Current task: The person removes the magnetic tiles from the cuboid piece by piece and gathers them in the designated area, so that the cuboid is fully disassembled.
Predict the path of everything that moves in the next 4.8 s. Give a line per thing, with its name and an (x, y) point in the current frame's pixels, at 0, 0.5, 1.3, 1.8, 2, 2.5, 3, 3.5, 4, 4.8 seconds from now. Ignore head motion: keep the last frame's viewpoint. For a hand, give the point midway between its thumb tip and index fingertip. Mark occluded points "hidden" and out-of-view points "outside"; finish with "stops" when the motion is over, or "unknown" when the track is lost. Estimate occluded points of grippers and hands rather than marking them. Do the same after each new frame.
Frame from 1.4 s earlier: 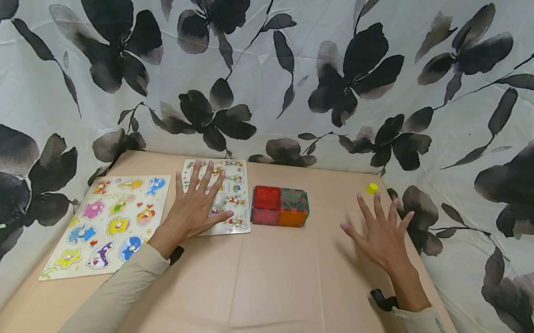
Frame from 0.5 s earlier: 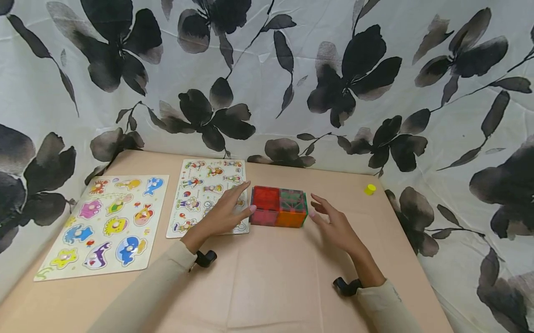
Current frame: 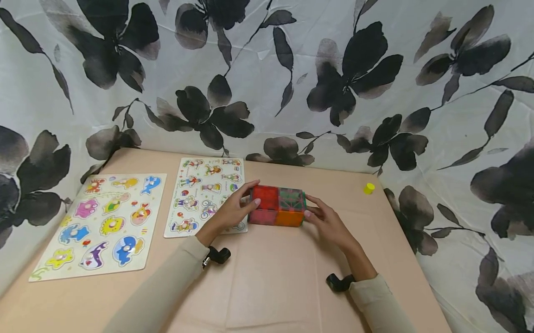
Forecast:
green magnetic tile: (304, 208) (304, 208) (308, 209) (313, 208) (318, 200) (315, 195) stops
pink magnetic tile: (291, 199) (291, 199) (291, 199) (291, 199) (291, 199) (291, 199) (291, 199) (291, 199) (291, 198) (317, 190)
right hand: (303, 205) (304, 205) (310, 206) (320, 208) (326, 200) (325, 195) (313, 200) (297, 205) (298, 201) (328, 193)

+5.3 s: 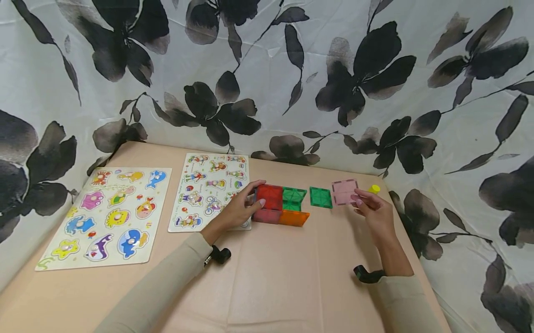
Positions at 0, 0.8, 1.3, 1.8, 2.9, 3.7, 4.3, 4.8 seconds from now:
orange magnetic tile: (294, 218) (294, 218) (294, 218) (294, 218) (296, 226) (335, 218) (367, 208) (380, 204)
right hand: (357, 196) (361, 204) (356, 202) (315, 214) (303, 223) (348, 216) (383, 209) (395, 206)

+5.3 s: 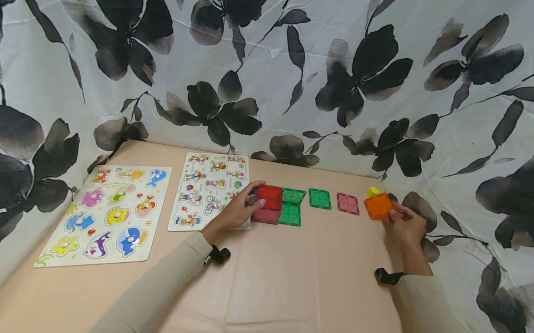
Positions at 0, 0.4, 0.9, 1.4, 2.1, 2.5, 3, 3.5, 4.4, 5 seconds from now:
green magnetic tile: (293, 196) (293, 196) (293, 196) (293, 196) (293, 197) (293, 197) (300, 194) (317, 208) (322, 220) (318, 223)
right hand: (393, 209) (394, 213) (383, 207) (334, 197) (298, 193) (298, 192) (310, 189) (327, 200) (330, 209) (318, 207)

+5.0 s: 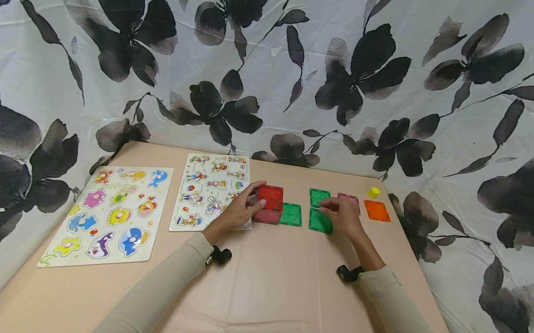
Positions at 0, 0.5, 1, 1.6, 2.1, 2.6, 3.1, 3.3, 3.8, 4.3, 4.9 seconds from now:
green magnetic tile: (290, 215) (291, 215) (291, 216) (295, 223) (312, 221) (342, 224) (353, 230) (353, 231) (355, 232) stops
right hand: (319, 208) (293, 212) (291, 214) (300, 220) (322, 218) (351, 222) (363, 231) (363, 232) (328, 224) (284, 210) (276, 202)

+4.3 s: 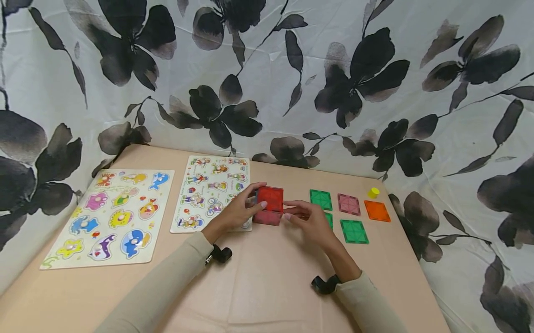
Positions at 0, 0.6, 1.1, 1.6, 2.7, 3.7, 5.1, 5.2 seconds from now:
red magnetic tile: (270, 199) (270, 197) (279, 188) (309, 191) (377, 213) (386, 235) stops
right hand: (284, 211) (276, 203) (289, 195) (320, 198) (390, 221) (404, 241) (278, 215) (276, 216)

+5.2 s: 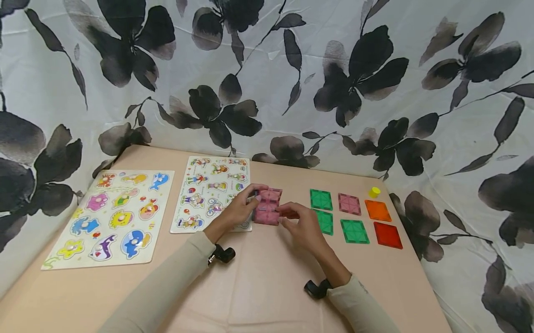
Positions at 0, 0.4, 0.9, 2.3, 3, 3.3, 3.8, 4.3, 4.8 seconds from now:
pink magnetic tile: (267, 217) (266, 219) (277, 234) (296, 242) stops
right hand: (276, 216) (274, 219) (285, 224) (306, 237) (302, 230) (308, 218) (319, 197) (286, 196) (280, 188)

